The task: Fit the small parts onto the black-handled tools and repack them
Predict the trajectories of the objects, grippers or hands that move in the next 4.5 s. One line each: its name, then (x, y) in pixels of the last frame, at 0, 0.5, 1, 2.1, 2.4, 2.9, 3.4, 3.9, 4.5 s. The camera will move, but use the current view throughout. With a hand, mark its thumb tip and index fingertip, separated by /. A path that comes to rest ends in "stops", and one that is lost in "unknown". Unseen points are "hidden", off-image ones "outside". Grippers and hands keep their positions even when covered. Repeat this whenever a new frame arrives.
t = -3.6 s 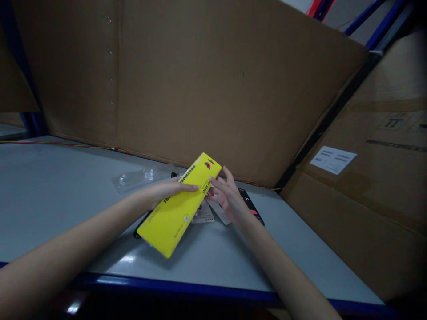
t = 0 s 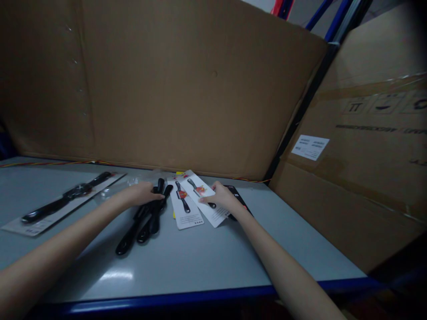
black two-handled spokeshave body: (152, 208) (150, 203) (140, 188) (151, 192) (151, 190) (150, 195) (158, 198) (175, 209) (179, 208)
white printed backing card: (204, 197) (206, 199) (206, 203) (188, 205) stops
small flat metal blade: hidden hidden hidden (208, 199) (208, 199) (209, 199) (209, 194) (182, 206) (185, 205)
left hand: (165, 197)/(151, 201) (159, 187)/(153, 192) (153, 177)/(153, 179) (159, 183)/(167, 185) (157, 182)/(168, 184) (165, 186)/(164, 186) (167, 191)/(171, 190) (181, 198)/(187, 197) (183, 200)/(187, 196)
right hand: (201, 201)/(211, 191) (204, 201)/(211, 193) (205, 192)/(215, 191) (208, 211)/(214, 204) (208, 212)/(213, 201) (207, 211)/(213, 205) (207, 193)/(211, 186) (180, 203)/(183, 197) (182, 196)/(189, 188)

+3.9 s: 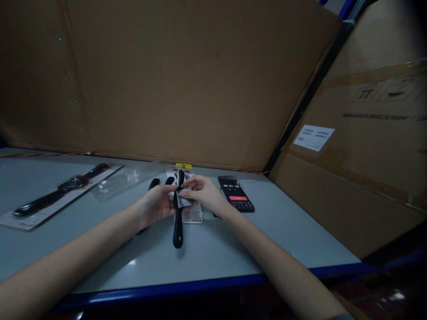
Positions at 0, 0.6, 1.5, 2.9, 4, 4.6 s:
small black cap plate: hidden hidden hidden (200, 183) (184, 197) (182, 201)
left hand: (182, 189)/(189, 189) (184, 191)/(189, 187) (181, 192)/(183, 181) (181, 190)/(188, 191) stops
right hand: (181, 194)/(184, 189) (184, 187)/(190, 179) (201, 174)/(204, 176) (198, 178)/(197, 173) (183, 189)/(182, 189) (181, 193)/(182, 193)

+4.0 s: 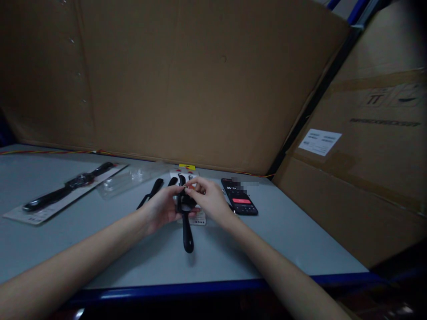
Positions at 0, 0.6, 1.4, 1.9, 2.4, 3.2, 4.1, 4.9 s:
black two-handled spokeshave body: (184, 204) (183, 204) (179, 201) (178, 200) (175, 198) (175, 199) (180, 204) (181, 205)
small black cap plate: (188, 198) (185, 202) (182, 201) (181, 199) (180, 198) (178, 197) (183, 203) (183, 206)
small silver thumb screw: hidden hidden hidden hidden hidden (205, 188) (181, 197) (180, 199)
left hand: (188, 192)/(194, 192) (187, 190)/(192, 189) (184, 195)/(190, 196) (184, 194)/(189, 193) (180, 191)/(184, 190) (181, 191)/(182, 189) (183, 183)/(190, 190) (183, 184)/(190, 191)

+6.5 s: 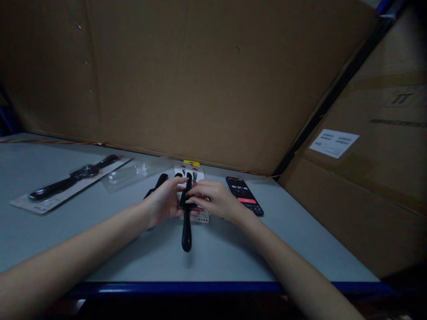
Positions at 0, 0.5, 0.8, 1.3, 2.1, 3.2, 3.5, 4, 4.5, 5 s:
left hand: (191, 181)/(197, 188) (192, 181)/(199, 189) (193, 183)/(200, 190) (196, 186)/(203, 196) (195, 192)/(203, 200) (196, 192)/(204, 199) (194, 189)/(201, 197) (192, 187)/(200, 195) (193, 190)/(200, 196) (193, 213)/(197, 191)
right hand: (192, 200)/(186, 199) (198, 198)/(188, 195) (200, 202)/(189, 197) (201, 205)/(193, 204) (196, 202)/(189, 206) (190, 202)/(189, 204) (196, 203)/(193, 199) (195, 195)/(196, 208) (196, 201)/(192, 196) (196, 194)/(202, 206)

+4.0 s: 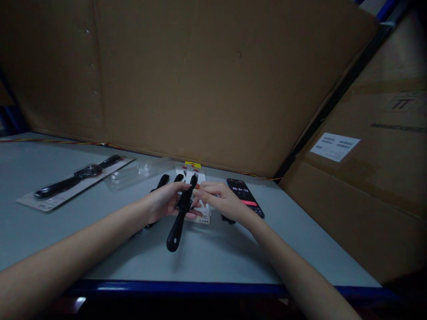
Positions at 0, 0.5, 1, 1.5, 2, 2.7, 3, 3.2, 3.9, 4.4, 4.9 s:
left hand: (193, 187)/(200, 195) (194, 191)/(201, 197) (193, 213)/(197, 192) (194, 212)/(196, 190) (199, 215)/(201, 195) (199, 220)/(201, 197) (199, 217)/(203, 196) (196, 215)/(201, 192) (193, 208)/(197, 187) (191, 208)/(195, 189) (193, 210)/(201, 192)
right hand: (195, 195)/(196, 208) (197, 202)/(193, 196) (196, 194)/(203, 206) (201, 205)/(195, 196) (194, 201)/(203, 206) (199, 209)/(201, 206) (193, 203)/(204, 209) (194, 200)/(201, 207) (199, 201)/(201, 201) (200, 204)/(197, 205) (201, 198)/(201, 194)

